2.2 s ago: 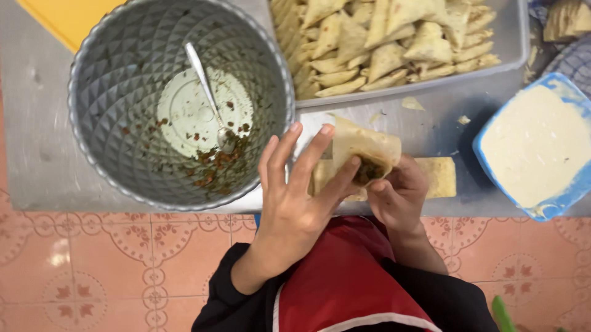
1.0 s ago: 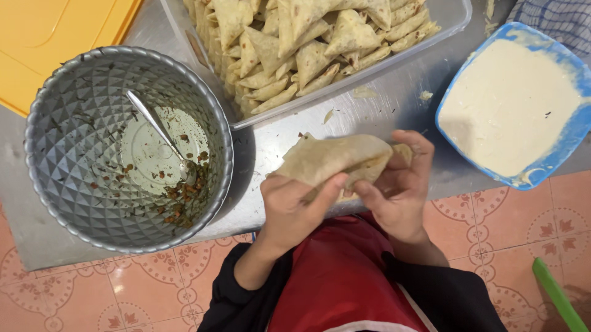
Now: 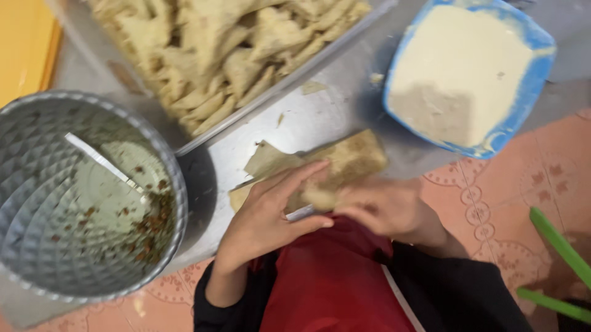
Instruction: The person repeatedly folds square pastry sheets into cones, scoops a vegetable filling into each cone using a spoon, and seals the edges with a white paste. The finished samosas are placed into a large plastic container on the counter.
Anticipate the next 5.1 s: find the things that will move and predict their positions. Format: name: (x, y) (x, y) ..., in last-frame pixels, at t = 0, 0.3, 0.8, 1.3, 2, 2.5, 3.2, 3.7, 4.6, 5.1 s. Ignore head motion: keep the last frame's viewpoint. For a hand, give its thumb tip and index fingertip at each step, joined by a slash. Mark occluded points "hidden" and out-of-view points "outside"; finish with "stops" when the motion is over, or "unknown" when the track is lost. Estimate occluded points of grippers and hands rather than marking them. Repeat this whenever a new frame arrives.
samosa pastry wrapper: (319, 197) (328, 184) (334, 160) (308, 187) (247, 171) (296, 180) (277, 195) (259, 192) (249, 57) (249, 57)
samosa pastry wrapper: (332, 166) (332, 166) (332, 166) (332, 166) (332, 166) (332, 166) (332, 166) (332, 166) (308, 174) (285, 190)
left hand: (323, 219)/(323, 165) (327, 200)/(329, 161) (341, 189)/(335, 138) (317, 215)/(322, 151) (266, 191)/(237, 127) (292, 204)/(289, 170) (293, 212)/(294, 203) (282, 187)/(267, 174) (265, 196)/(241, 176) (236, 210)/(261, 200)
right hand: (344, 208)/(346, 194) (401, 129)/(402, 105) (524, 110)/(441, 123) (394, 124)/(337, 167) (304, 230)/(295, 191) (317, 164)/(335, 115) (322, 179)/(307, 129) (306, 186)/(298, 164) (293, 169)/(280, 139) (305, 207)/(307, 191)

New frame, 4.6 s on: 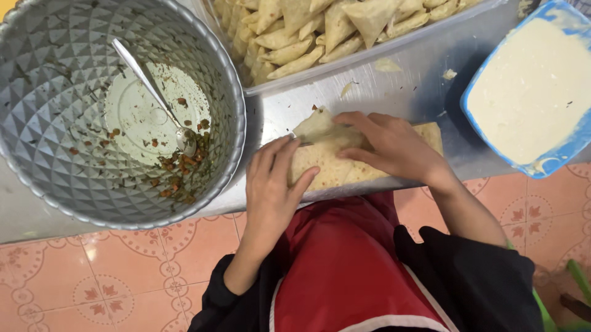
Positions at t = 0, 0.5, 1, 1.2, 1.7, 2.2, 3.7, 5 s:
metal spoon: (155, 94) (155, 94) (155, 94) (155, 94) (155, 94) (155, 94) (219, 87) (166, 125)
samosa pastry wrapper: (356, 161) (337, 172) (326, 165) (308, 144) (286, 205) (247, 208) (72, 247) (113, 203)
left hand: (315, 170)/(295, 142) (301, 173)/(311, 172) (308, 163)/(303, 143) (298, 184)/(285, 141) (261, 198)/(257, 194) (234, 248)/(227, 236) (139, 217)/(109, 212) (187, 200)/(140, 176)
right hand: (344, 152)/(342, 117) (356, 192)/(371, 176) (358, 176)/(380, 140) (330, 149)/(378, 108) (316, 198)/(320, 167) (308, 193)/(306, 175) (234, 65)/(222, 66) (220, 120)/(210, 129)

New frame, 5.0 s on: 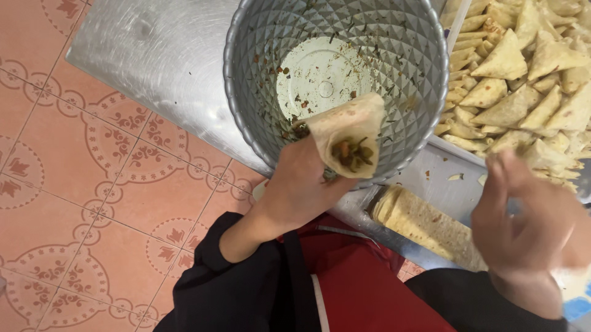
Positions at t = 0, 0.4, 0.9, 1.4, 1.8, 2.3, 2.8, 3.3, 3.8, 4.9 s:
samosa pastry wrapper: (347, 136) (373, 164) (432, 207) (469, 223) (479, 231) (454, 218) (459, 231) (441, 264) (472, 265) (485, 244)
left hand: (363, 174)/(355, 131) (375, 198)/(381, 163) (431, 201)/(446, 183) (472, 229)/(494, 225) (486, 265)/(527, 208) (454, 257)/(466, 241) (472, 286)/(469, 243) (448, 261)/(451, 256) (478, 276)/(479, 268) (475, 262)/(494, 238)
right hand: (483, 159)/(495, 164) (393, 194)/(396, 156) (425, 229)/(423, 203) (446, 238)/(455, 219) (455, 243)/(465, 223) (462, 244)/(489, 225) (481, 274)/(495, 243) (447, 254)/(484, 240) (455, 267)/(492, 253) (535, 298)/(554, 289)

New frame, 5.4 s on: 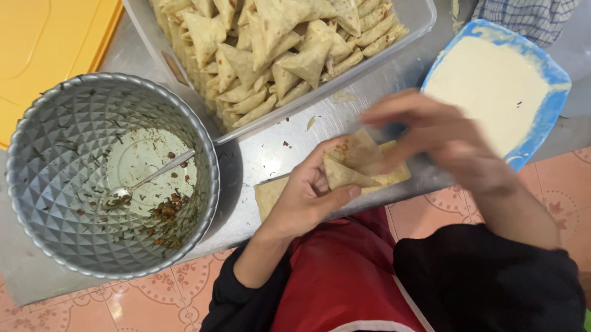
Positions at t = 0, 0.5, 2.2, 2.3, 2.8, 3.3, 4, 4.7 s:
samosa pastry wrapper: (351, 163) (333, 155) hidden hidden hidden hidden hidden hidden
samosa pastry wrapper: (286, 194) (286, 194) (286, 194) (286, 194) (299, 195) (323, 202) (404, 144) (413, 179)
left hand: (357, 192)/(354, 138) (338, 166)/(329, 122) (139, 234)/(137, 236) (165, 234)/(161, 237) (267, 211)/(261, 197) (328, 220)/(310, 183) (385, 192)/(394, 162) (376, 173)/(376, 162)
right hand: (454, 149)/(393, 167) (340, 197)/(341, 154) (339, 133)/(328, 104) (330, 186)/(314, 155) (319, 174)/(317, 163) (338, 202)/(344, 159) (413, 154)/(421, 89) (405, 158)/(446, 100)

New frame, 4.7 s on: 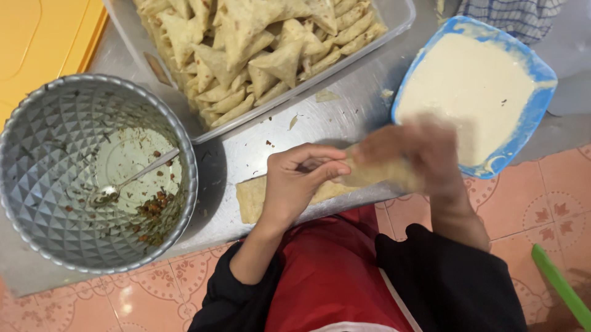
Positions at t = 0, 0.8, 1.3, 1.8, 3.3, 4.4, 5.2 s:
gray faceted mixing bowl: (96, 173) (96, 173) (96, 173) (92, 172) (86, 195) (79, 184) (79, 184)
metal spoon: (139, 174) (139, 174) (124, 178) (139, 104) (187, 204) (82, 184) (127, 174)
samosa pastry wrapper: (377, 168) (287, 216) (201, 265) outside (73, 314) (56, 215) (8, 291)
left hand: (345, 165)/(346, 153) (251, 251)/(253, 235) (208, 299)/(194, 259) (23, 245)/outside (89, 282)/(57, 288) (90, 226)/(53, 209) (60, 267)/(29, 268)
right hand: (375, 151)/(408, 92) (302, 199)/(299, 162) (110, 189)/(79, 183) (128, 124)/(112, 125) (186, 210)/(172, 205) (74, 201)/(59, 200) (111, 169)/(113, 173)

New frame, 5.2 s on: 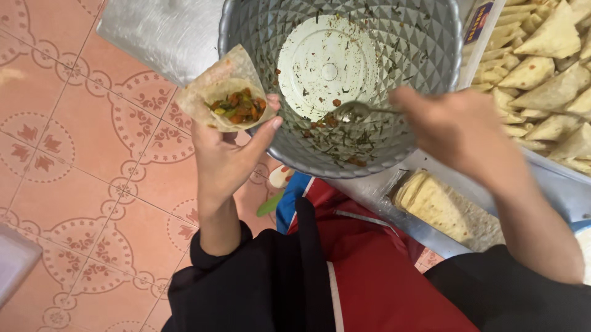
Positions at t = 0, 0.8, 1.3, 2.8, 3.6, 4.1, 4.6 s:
metal spoon: (383, 111) (338, 37) (363, 114) (421, 120) stops
samosa pastry wrapper: (228, 95) (227, 81) (223, 85) (498, 227) (485, 209) (487, 216) (484, 260)
left hand: (276, 122)/(261, 96) (278, 95)/(262, 79) (273, 90)/(260, 79) (522, 279)/(557, 224) (464, 238)/(493, 235) (482, 227)/(481, 214) (485, 254)/(490, 249)
right hand: (409, 108)/(400, 110) (362, 48)/(353, 34) (406, 103)/(387, 101) (459, 231)/(474, 212) (484, 232)/(514, 208) (477, 242)/(533, 236) (492, 264)/(509, 229)

